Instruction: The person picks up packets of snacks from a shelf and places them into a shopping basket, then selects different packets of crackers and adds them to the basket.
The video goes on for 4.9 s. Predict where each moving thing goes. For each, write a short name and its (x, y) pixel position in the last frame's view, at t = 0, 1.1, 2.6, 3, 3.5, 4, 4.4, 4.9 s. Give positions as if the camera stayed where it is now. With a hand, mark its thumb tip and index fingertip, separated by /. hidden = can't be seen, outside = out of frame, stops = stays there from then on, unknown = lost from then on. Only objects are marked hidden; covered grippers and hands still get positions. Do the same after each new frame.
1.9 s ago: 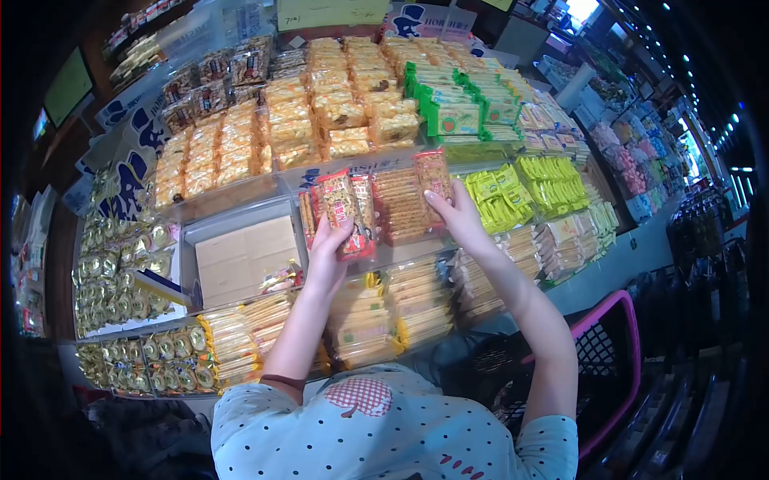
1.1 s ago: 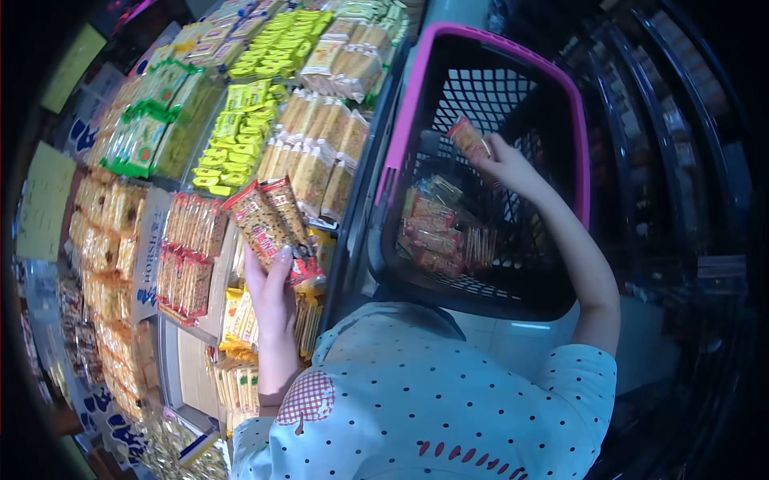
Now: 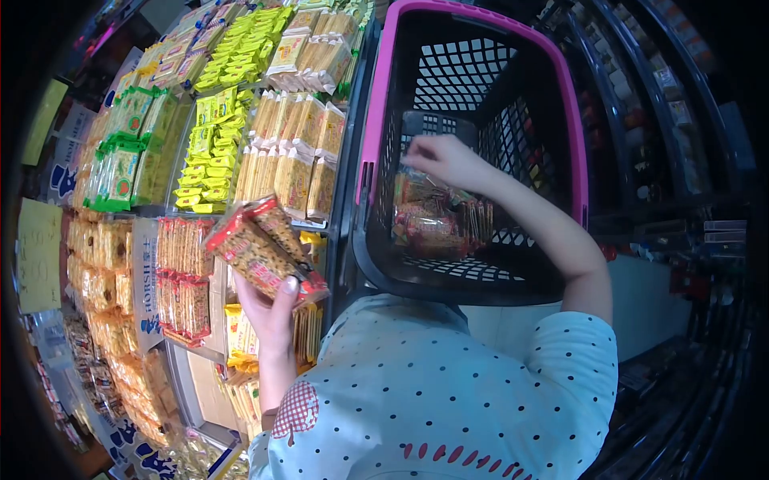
bunch of red-edged cracker packets: (264, 250) (479, 221) hidden hidden hidden hidden hidden hidden
bunch of red-edged cracker packets: hidden hidden (188, 316) (189, 314) (186, 318) (161, 344) (162, 342) (227, 278)
bunch of red-edged cracker packets: hidden hidden (189, 268) (194, 275) (199, 270) (197, 270) (166, 266) (447, 125)
left hand: (283, 274)/(243, 242) (250, 281)/(208, 255) (198, 329)/(181, 319) (199, 326)/(188, 318) (198, 328)/(183, 322) (158, 349)/(154, 336) (161, 347)/(151, 325) (225, 286)/(221, 259)
right hand: (406, 165)/(415, 164) (469, 221)/(482, 209) (239, 235)/(222, 218) (198, 255)/(190, 257) (203, 257)/(194, 259) (207, 254)/(195, 255) (177, 262)/(172, 250) (442, 131)/(453, 118)

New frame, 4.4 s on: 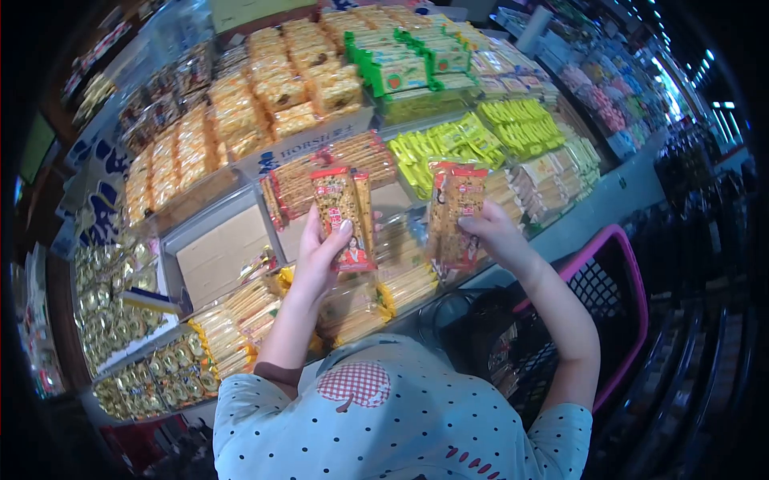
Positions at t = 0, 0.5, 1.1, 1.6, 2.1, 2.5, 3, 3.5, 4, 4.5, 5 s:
bunch of red-edged cracker packets: (344, 218) (434, 258) (425, 269) (460, 260) (505, 275) (563, 325) (588, 327) (532, 335) hidden hidden hidden
bunch of red-edged cracker packets: (457, 214) (576, 321) (538, 337) (520, 341) (552, 349) (552, 349) (552, 349) hidden hidden hidden hidden
left hand: (350, 224)/(347, 194) (439, 265)/(436, 241) (430, 273)/(421, 251) (467, 269)/(453, 244) (518, 295)/(497, 250) (564, 347)/(555, 266) (494, 293)/(494, 253) (478, 300)/(484, 266) (459, 300)/(465, 274) (334, 252)/(332, 233) (293, 214)/(295, 190)
right hand: (456, 219)/(444, 200) (569, 321)/(575, 319) (535, 336)/(537, 341) (514, 340)/(519, 346) (601, 298)/(591, 300) (563, 343)/(581, 301) (595, 317)/(589, 317) (531, 333)/(540, 337) (553, 325)/(553, 328) (643, 242)/(646, 237) (379, 185)/(374, 172)

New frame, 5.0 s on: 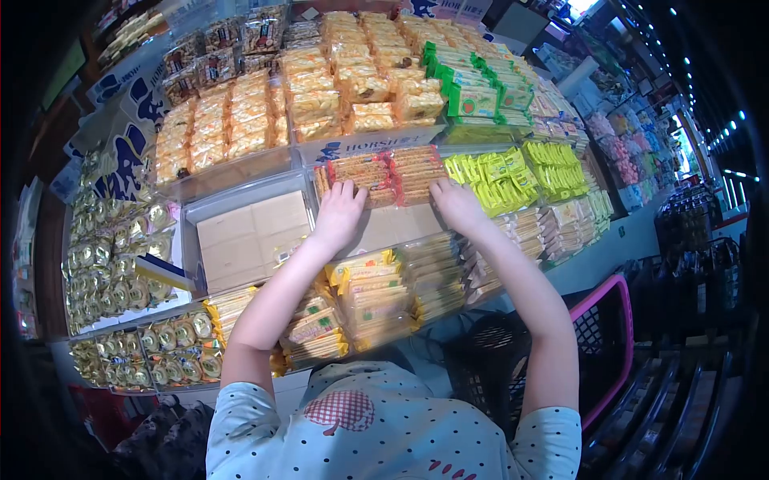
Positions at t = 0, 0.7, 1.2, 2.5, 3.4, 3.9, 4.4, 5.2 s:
bunch of red-edged cracker packets: (365, 198) (368, 193) (375, 183) (477, 301) (493, 305) (495, 309) (485, 308) (576, 368)
bunch of red-edged cracker packets: (422, 193) (421, 199) (447, 211) (524, 336) (511, 333) stops
left hand: (353, 213)/(361, 189) (363, 207)/(366, 192) (384, 195)/(374, 177) (498, 307)/(484, 289) (513, 313)/(498, 289) (515, 320)/(503, 293) (505, 318)/(492, 291) (560, 340)/(542, 297)
right hand: (440, 203)/(438, 190) (434, 206)/(433, 196) (448, 215)/(455, 205) (529, 343)/(535, 340) (516, 339)/(524, 335) (519, 340)/(524, 332) (523, 338)/(530, 334) (587, 361)/(600, 354)

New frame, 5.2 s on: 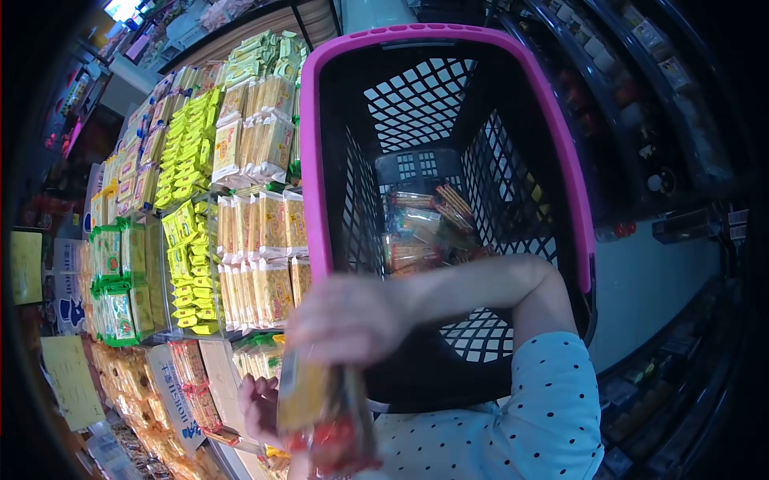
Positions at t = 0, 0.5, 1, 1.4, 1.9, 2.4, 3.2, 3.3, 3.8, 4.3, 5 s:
bunch of red-edged cracker packets: (327, 408) (422, 146) (407, 186) (404, 189) hidden hidden hidden hidden hidden hidden (410, 188)
bunch of red-edged cracker packets: hidden hidden hidden hidden (208, 410) (208, 410) (202, 423) (200, 417) (200, 416) (181, 445) (248, 422)
bunch of red-edged cracker packets: hidden hidden hidden hidden (193, 366) (193, 366) (197, 377) (189, 382) (185, 421) (188, 424) (439, 224)
left hand: (275, 413)/(234, 389) (269, 388)/(230, 375) (282, 377)/(245, 369) (281, 391)/(248, 384) (260, 444)/(247, 439) (245, 469)/(233, 467) (212, 438)/(194, 433) (207, 430)/(191, 426) (212, 422)/(199, 418) (185, 444)/(176, 430) (249, 384)/(257, 343)
right hand: (330, 367)/(308, 354) (426, 161)/(433, 142) (412, 192)/(416, 174) (408, 191)/(416, 176) (334, 75)/(347, 51) (162, 385)/(145, 384) (205, 378)/(186, 379) (196, 388)/(180, 384) (177, 424)/(174, 418) (181, 420)/(177, 417) (429, 207)/(435, 195)

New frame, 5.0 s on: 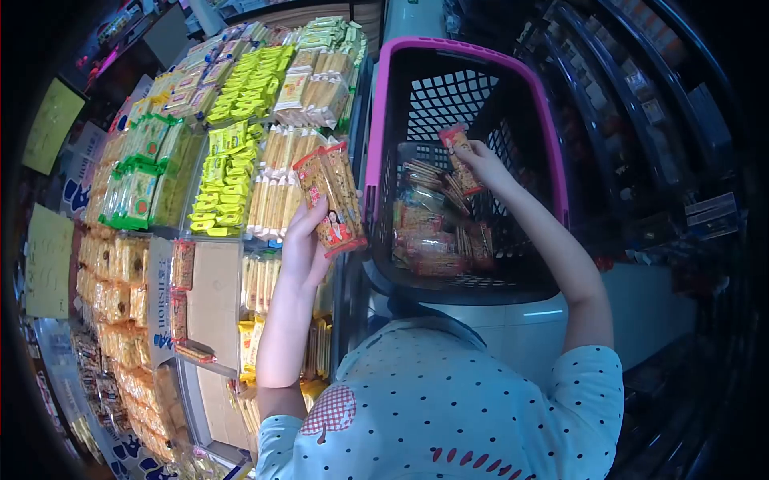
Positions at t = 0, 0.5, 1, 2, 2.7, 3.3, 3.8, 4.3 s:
bunch of red-edged cracker packets: (330, 199) (340, 215) (352, 203) (343, 186) (469, 156) (458, 181) (459, 190) (459, 190)
bunch of red-edged cracker packets: (461, 160) (452, 184) (454, 184) (456, 191) stops
left hand: (320, 198)/(334, 177) (342, 202)/(339, 187) (359, 191)/(351, 178) (351, 199)/(326, 175) (343, 225)/(321, 202) (326, 254)/(311, 241) (298, 271)/(287, 259) (199, 360)/(183, 364)
right hand: (457, 147)/(459, 147) (452, 189)/(465, 180) (449, 184)/(459, 177) (377, 196)/(351, 153) (464, 155)/(477, 153) (452, 184)/(469, 178) (467, 124)/(467, 124) (192, 144)/(187, 132)

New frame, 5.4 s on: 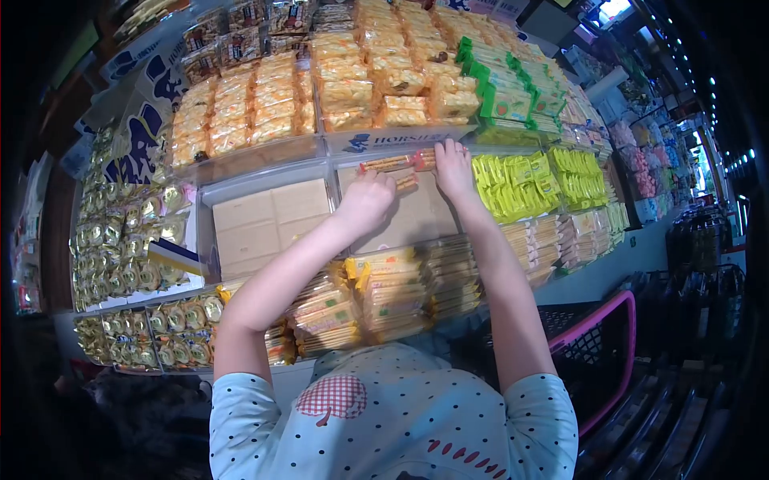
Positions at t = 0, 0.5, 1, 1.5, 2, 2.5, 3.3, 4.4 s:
bunch of red-edged cracker packets: (394, 180) (395, 164) (473, 225) (576, 328) (574, 323) (567, 295) (566, 301) (602, 347)
bunch of red-edged cracker packets: (434, 158) (439, 163) (528, 259) (612, 363) (544, 348) (524, 326) (522, 331) (560, 340)
left hand: (382, 200)/(383, 190) (380, 173)/(387, 160) (476, 238)/(471, 215) (574, 337)/(579, 321) (578, 324)/(572, 317) (571, 302)/(561, 288) (571, 306)/(562, 292) (590, 308)/(596, 278)
right hand: (442, 160)/(441, 152) (442, 170)/(445, 156) (539, 264)/(535, 235) (623, 362)/(621, 350) (556, 341)/(551, 350) (523, 325)/(531, 329) (523, 326)/(528, 334) (606, 342)/(610, 344)

